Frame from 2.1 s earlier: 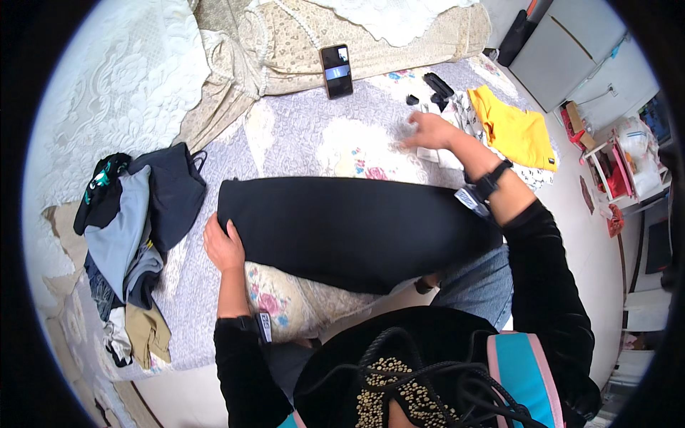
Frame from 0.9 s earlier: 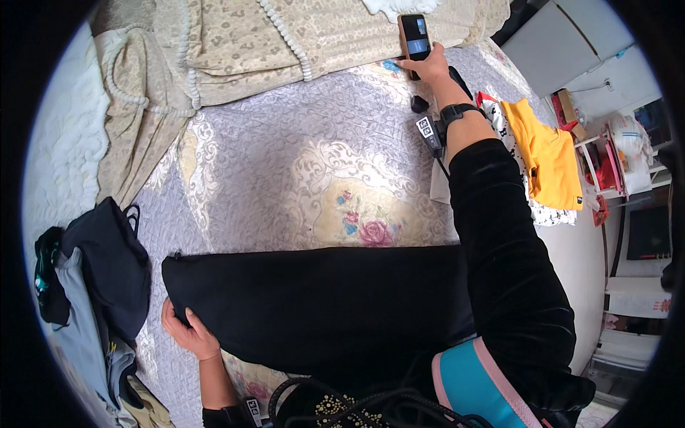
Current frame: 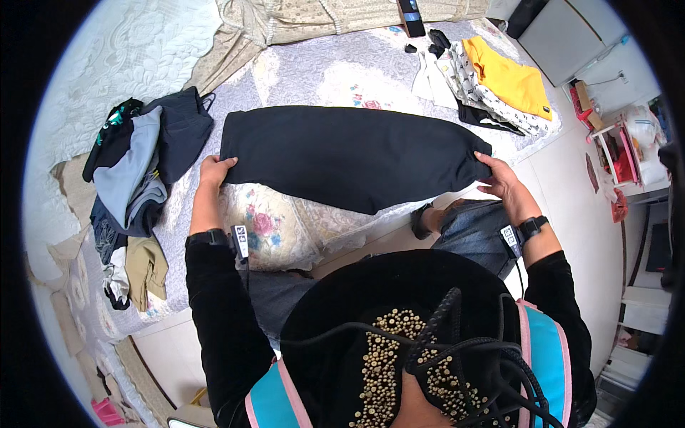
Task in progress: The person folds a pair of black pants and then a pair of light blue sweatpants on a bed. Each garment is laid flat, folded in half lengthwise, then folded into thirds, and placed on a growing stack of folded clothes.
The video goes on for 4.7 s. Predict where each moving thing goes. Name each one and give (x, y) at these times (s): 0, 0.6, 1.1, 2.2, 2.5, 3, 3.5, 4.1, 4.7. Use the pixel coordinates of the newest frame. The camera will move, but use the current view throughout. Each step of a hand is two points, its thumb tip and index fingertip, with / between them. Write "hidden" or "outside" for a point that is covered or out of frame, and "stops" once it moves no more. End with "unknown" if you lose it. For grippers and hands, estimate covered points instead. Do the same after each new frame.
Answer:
black pants: (355, 156) (332, 136) (304, 162) (325, 148) (310, 150) (331, 136) (345, 126) (342, 134) (356, 131)
left hand: (233, 160)/(226, 161) (174, 153)/(171, 147) (202, 212)/(206, 219) (208, 202)/(210, 196) (207, 213)/(201, 193) (282, 149)/(267, 121) (341, 150)/(334, 133) (331, 167)/(312, 136) (352, 135)/(335, 104)
right hand: (475, 151)/(476, 158) (467, 91)/(461, 86) (377, 87)/(385, 71) (265, 203)/(254, 169) (291, 217)/(282, 183) (344, 126)/(331, 141) (336, 124)/(331, 122) (350, 143)/(346, 123) (416, 99)/(435, 89)

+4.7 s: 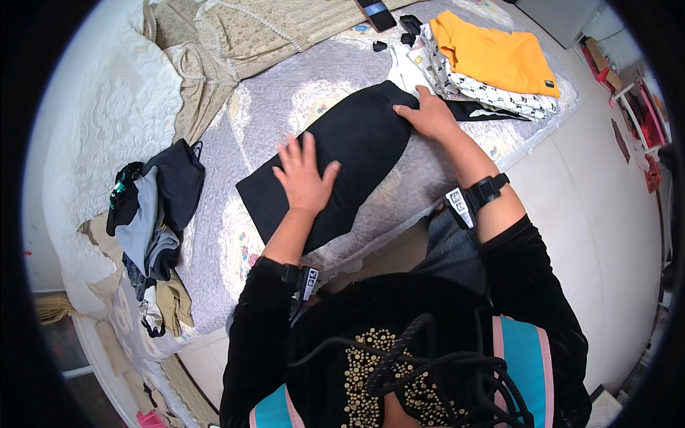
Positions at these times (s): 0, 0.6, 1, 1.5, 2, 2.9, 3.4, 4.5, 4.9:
black pants: (337, 160) (324, 157) (325, 169) (323, 164) (341, 156) (363, 133) (366, 135) (378, 165) (370, 156)
left hand: (334, 165)/(309, 137) (360, 187)/(343, 152) (293, 221)/(266, 199) (275, 232)/(261, 223) (295, 157)/(293, 139) (326, 148)/(319, 147) (339, 141)/(346, 137) (329, 153)/(319, 158) (313, 159)/(330, 157)
right hand: (396, 109)/(420, 90) (384, 106)/(404, 103) (384, 110)/(404, 92) (326, 216)/(310, 185) (367, 101)/(354, 120) (406, 115)/(413, 101) (399, 109)/(415, 96) (411, 119)/(395, 126) (393, 120)/(377, 114)

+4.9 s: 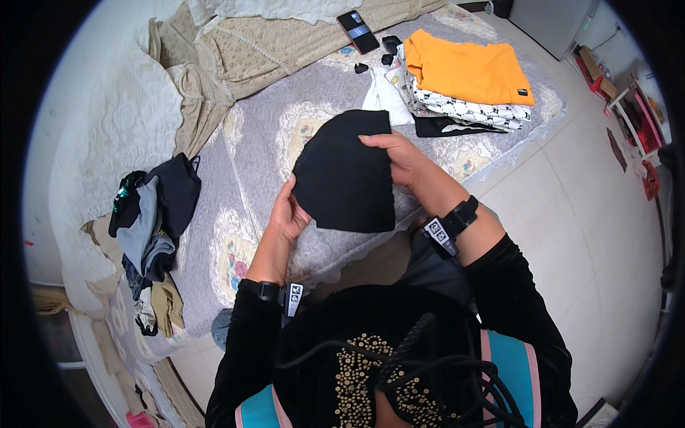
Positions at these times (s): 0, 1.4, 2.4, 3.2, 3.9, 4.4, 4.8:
black pants: (345, 173) (342, 172) (344, 176) (348, 172) (354, 173) (355, 174) (363, 170)
left hand: (295, 176)/(312, 174) (307, 186)/(300, 173) unknown
right hand: (361, 139)/(348, 133) (374, 145)/(378, 136) (361, 156)/(371, 150) (370, 165)/(367, 157) (371, 163)/(369, 156) (374, 156)/(370, 155) (383, 152)/(378, 151)

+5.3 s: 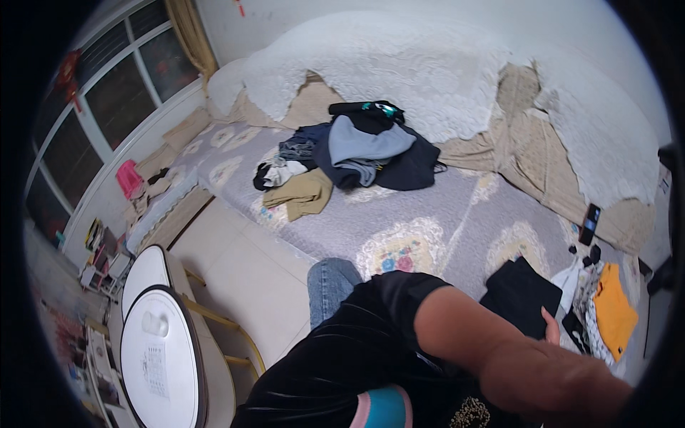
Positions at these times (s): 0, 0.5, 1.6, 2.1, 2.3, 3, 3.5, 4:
black pants: (521, 299) (534, 302) (651, 296) hidden hidden (632, 342) stops
left hand: outside (532, 279)/(552, 318) (433, 259)/(435, 233) (430, 254)/(427, 230) (427, 253)/(423, 229) (422, 253)/(423, 229) (442, 265)/(440, 239) (453, 269)/(451, 243)
right hand: (541, 311)/(538, 307) (538, 314)/(538, 302) (657, 314)/(659, 307) unknown

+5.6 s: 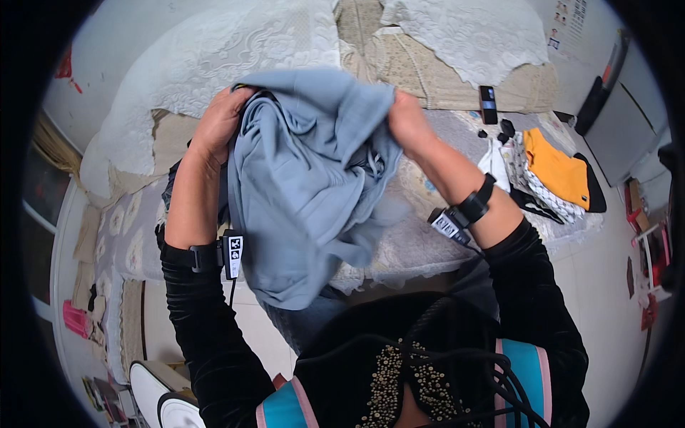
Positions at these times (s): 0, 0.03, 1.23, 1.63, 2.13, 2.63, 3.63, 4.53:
light blue sweatpants: (308, 182) (316, 177) (369, 219) (369, 215) (360, 224) (366, 220) (362, 232) (372, 241)
left hand: (245, 86)/(260, 85) (251, 86)/(264, 85) (311, 99)/(318, 103) (316, 92)/(324, 94) (294, 108)/(302, 105) (296, 124)/(305, 118) (291, 147)/(297, 132) (355, 191)/(365, 179)
right hand: (366, 109)/(358, 102) (380, 94)/(371, 91) (434, 187)/(435, 159) (408, 207)/(411, 167) (407, 225)/(389, 208) (424, 199)/(431, 198) (411, 210)/(406, 195) (428, 218)/(421, 203)

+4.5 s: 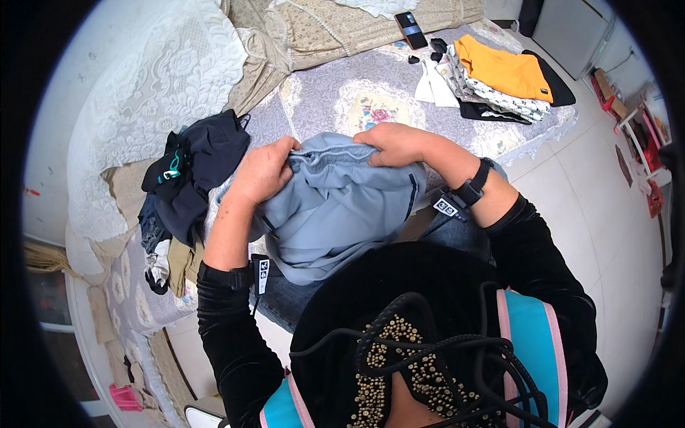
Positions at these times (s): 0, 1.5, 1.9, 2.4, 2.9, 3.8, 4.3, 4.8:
light blue sweatpants: (330, 205) (331, 201) (330, 199) (316, 179) (374, 160) (331, 156) (330, 167) (332, 168)
left hand: (288, 165)/(293, 150) (251, 168)/(228, 165) (243, 152)/(232, 141) (266, 106)/(246, 69) (313, 218)/(298, 192) (243, 197)/(249, 186) (240, 208)/(235, 209) (231, 194)/(235, 195)
right hand: (372, 163)/(360, 151) (398, 143)/(393, 131) (405, 148)/(404, 127) (350, 109)/(349, 85) (454, 37)/(441, 23) (454, 78)/(442, 80) (464, 112)/(448, 118) (477, 123)/(474, 107)

